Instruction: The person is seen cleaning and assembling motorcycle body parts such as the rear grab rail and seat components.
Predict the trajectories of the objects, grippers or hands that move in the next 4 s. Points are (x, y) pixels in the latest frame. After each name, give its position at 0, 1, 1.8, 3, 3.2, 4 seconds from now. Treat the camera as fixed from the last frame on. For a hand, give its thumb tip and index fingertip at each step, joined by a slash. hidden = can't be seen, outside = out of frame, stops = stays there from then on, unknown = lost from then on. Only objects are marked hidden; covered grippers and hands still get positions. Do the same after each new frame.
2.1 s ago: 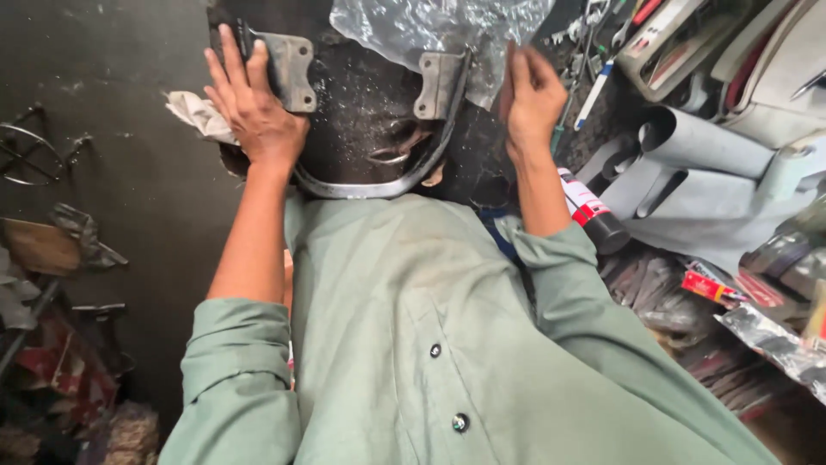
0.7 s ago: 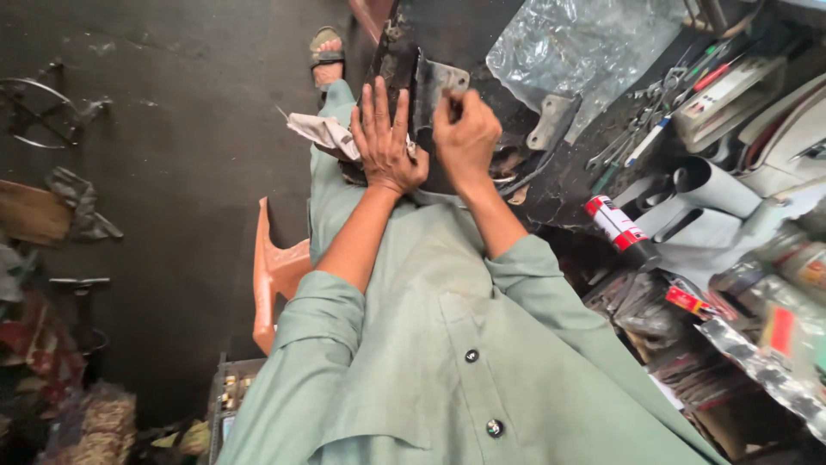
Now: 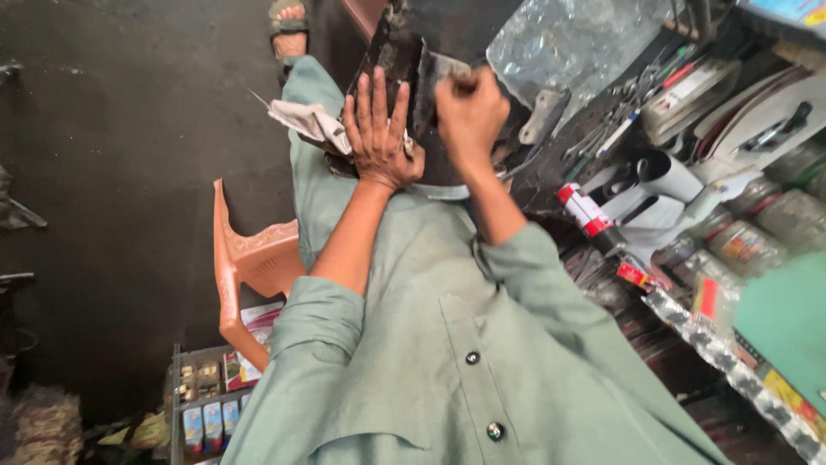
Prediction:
U-shaped metal grab rail: (445, 192) (448, 194) (487, 185) (506, 196) (500, 209) (451, 227)
small brown sandpaper piece: (462, 83) (441, 98) (417, 89) (408, 87) (418, 137) (505, 224)
left hand: (417, 138)/(403, 82) (414, 143)/(396, 85) (422, 141)/(390, 87) (419, 166)/(381, 117) (428, 171)/(389, 112) (439, 164)/(400, 111)
right hand: (444, 86)/(458, 92) (445, 85)/(455, 89) (411, 85)/(418, 84) (409, 88)/(415, 88) (416, 138)/(423, 135) (501, 225)/(502, 212)

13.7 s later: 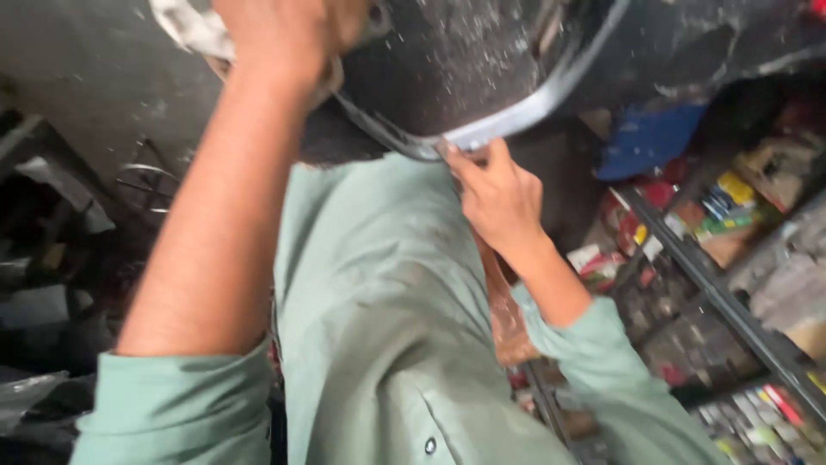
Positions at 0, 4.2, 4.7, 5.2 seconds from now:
small brown sandpaper piece: (454, 150) (489, 154) (566, 123) hidden
right hand: (455, 158)/(440, 140) (492, 164)/(497, 150) (574, 125)/(574, 133) (590, 115)/(591, 122)

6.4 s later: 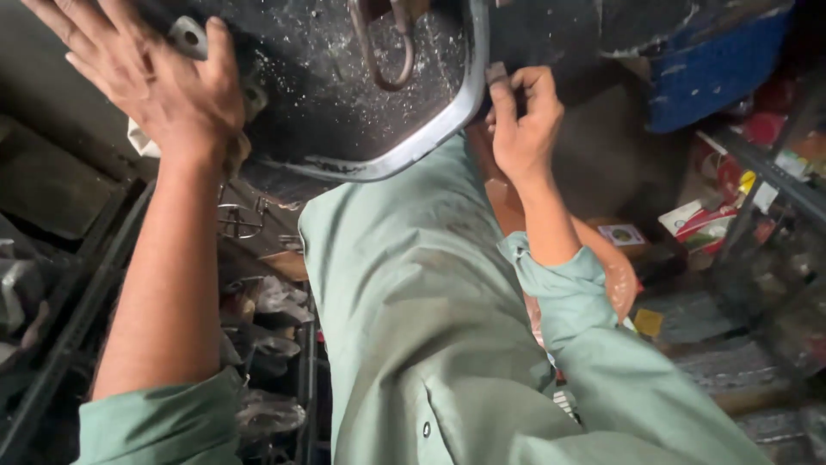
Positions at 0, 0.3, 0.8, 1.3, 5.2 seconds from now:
small brown sandpaper piece: (497, 75) (501, 57) (498, 55) (499, 76) (364, 77)
left hand: (219, 38)/outside (209, 49)/outside (214, 77)/(110, 20) (228, 51)/outside unknown
right hand: (498, 78)/(511, 84) (510, 60)/(513, 45) (485, 71)/(496, 46) (486, 87)/(496, 73) (364, 98)/(391, 116)

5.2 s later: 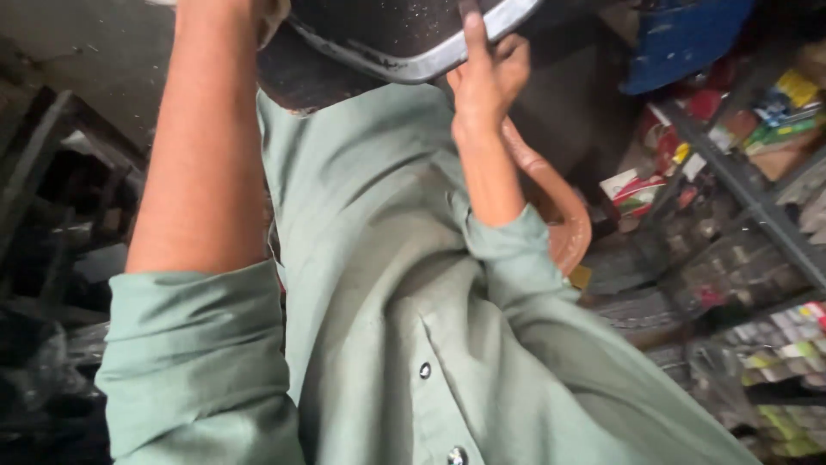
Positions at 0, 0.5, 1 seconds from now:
small brown sandpaper piece: (470, 10) (461, 19) (451, 28)
right hand: (466, 36)/(486, 63) (495, 11)/(512, 42) (459, 36)/(452, 44)

